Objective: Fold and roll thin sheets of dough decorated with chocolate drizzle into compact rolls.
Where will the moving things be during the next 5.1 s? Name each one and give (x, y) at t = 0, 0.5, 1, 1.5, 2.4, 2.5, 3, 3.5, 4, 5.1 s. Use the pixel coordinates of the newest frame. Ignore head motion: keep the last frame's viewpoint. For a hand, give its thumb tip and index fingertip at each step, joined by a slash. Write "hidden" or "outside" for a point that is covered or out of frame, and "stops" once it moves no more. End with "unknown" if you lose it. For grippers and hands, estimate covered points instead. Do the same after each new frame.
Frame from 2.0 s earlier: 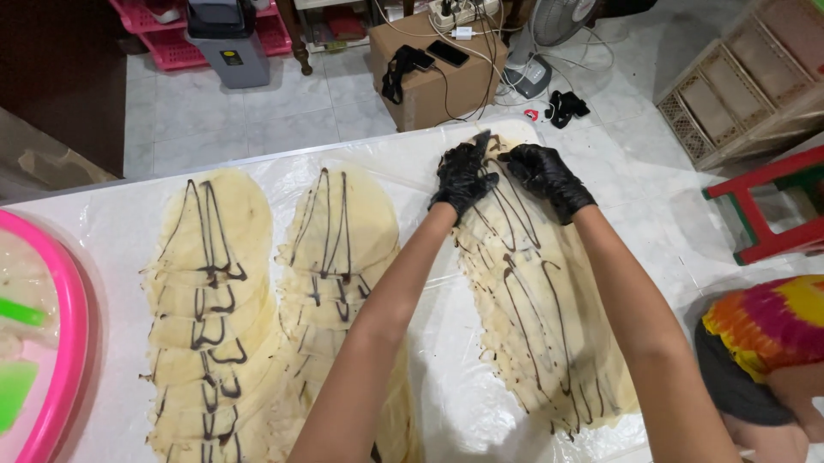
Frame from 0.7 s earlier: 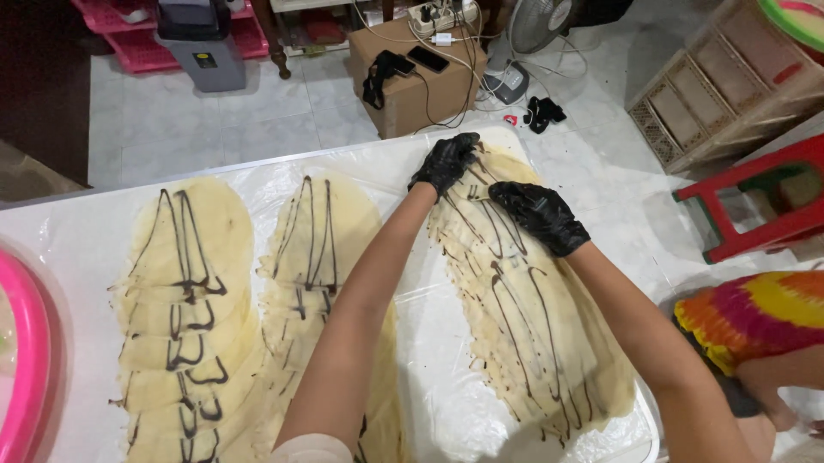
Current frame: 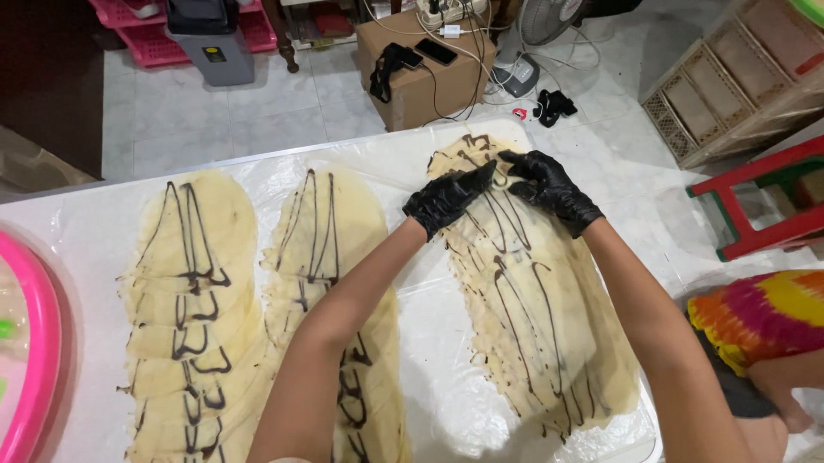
thin dough sheet with chocolate drizzle: (502, 215) (510, 238) (554, 317) (355, 127) (321, 192) stops
thin dough sheet with chocolate zigzag: hidden (477, 181) (477, 181) (477, 181) (477, 181) (477, 181) (487, 181) (495, 194) (497, 407) (440, 383)
left hand: (486, 193)/(489, 175) (482, 235)/(502, 226) (512, 311)/(524, 294) (300, 122)/(306, 112) (458, 178)/(454, 151) (478, 182)/(473, 147) (466, 167)/(454, 142) (470, 192)/(465, 169) (418, 395)/(451, 365) (423, 450)/(424, 420)
right hand: (504, 190)/(504, 153) (551, 240)/(542, 211) (566, 293)/(547, 282) (380, 104)/(373, 97) (493, 170)/(491, 146) (496, 178)/(491, 151) (494, 161)/(500, 137) (549, 183)/(537, 158) (577, 337)/(558, 313) (500, 434)/(481, 398)

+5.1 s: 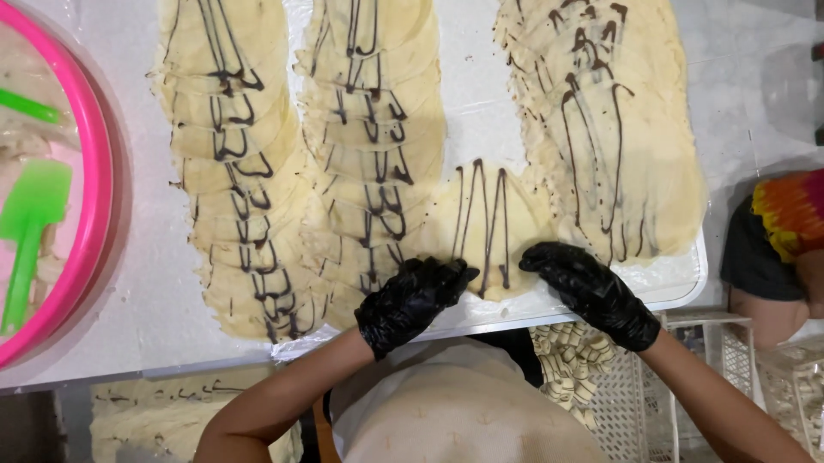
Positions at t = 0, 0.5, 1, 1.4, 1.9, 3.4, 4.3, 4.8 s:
thin dough sheet with chocolate drizzle: (368, 21) (368, 21) (368, 21) (368, 21) outside outside outside outside
thin dough sheet with chocolate zigzag: (489, 231) (488, 231) (505, 254) stops
left hand: (464, 290)/(469, 264) (469, 295)/(473, 264) (477, 304)/(495, 263) (340, 1)/outside outside outside outside (350, 34)/(339, 23)
right hand: (547, 282)/(532, 248) (528, 281)/(522, 258) (546, 309)/(543, 284) (421, 8)/outside outside outside outside (351, 47)/(349, 23)

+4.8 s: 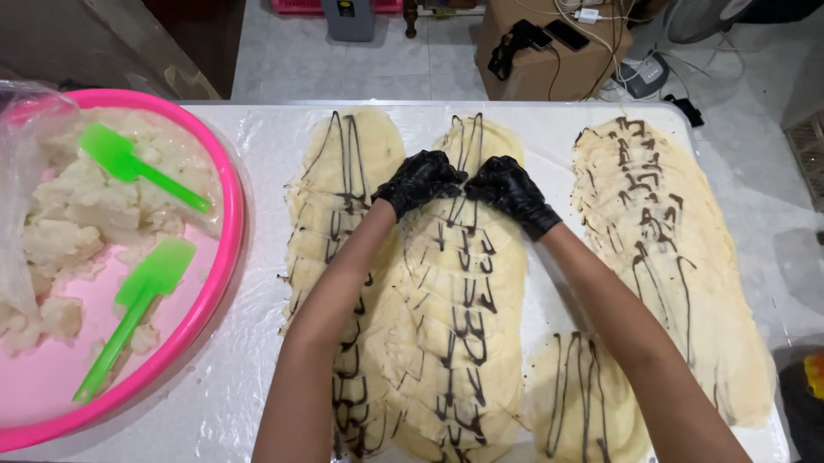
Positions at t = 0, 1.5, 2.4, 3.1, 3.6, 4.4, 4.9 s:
thin dough sheet with chocolate drizzle: (474, 149) (478, 145) (492, 90) (507, 101) (476, 99) (461, 157) (461, 157)
left hand: (460, 184)/(452, 175) (474, 184)/(466, 166) (463, 73)/(474, 58) (453, 88)/(474, 53) (445, 88)/(458, 72) (465, 239)/(471, 200) (571, 389)/(572, 358)
right hand: (465, 196)/(465, 178) (488, 184)/(487, 170) (503, 63)/(502, 26) (521, 94)/(511, 85) (511, 89)/(508, 82) (592, 312)/(590, 295) (637, 416)/(630, 393)

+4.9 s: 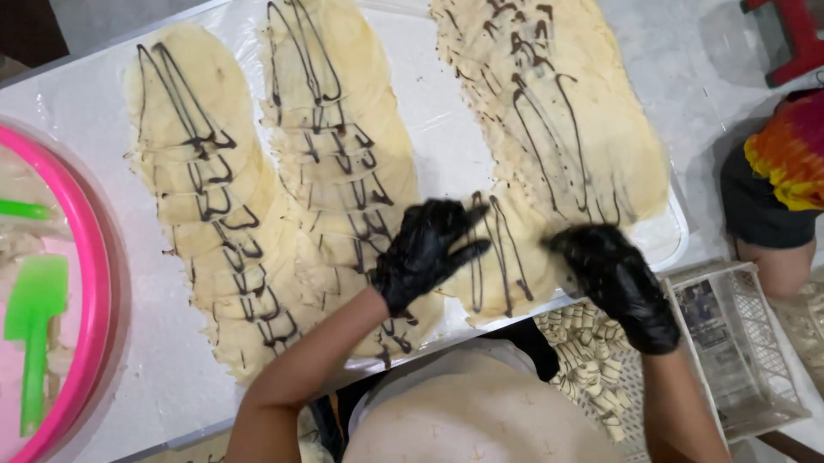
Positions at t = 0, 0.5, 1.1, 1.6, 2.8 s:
thin dough sheet with chocolate zigzag: (502, 255) (488, 242) (444, 162) (321, 21) outside
left hand: (490, 247)/(483, 219) (504, 298)/(503, 268) (397, 142)/(411, 118) (238, 18)/outside (450, 105)/(460, 73)
right hand: (557, 248)/(548, 230) (524, 273)/(516, 254) (458, 137)/(436, 92) outside (610, 76)/(612, 47)

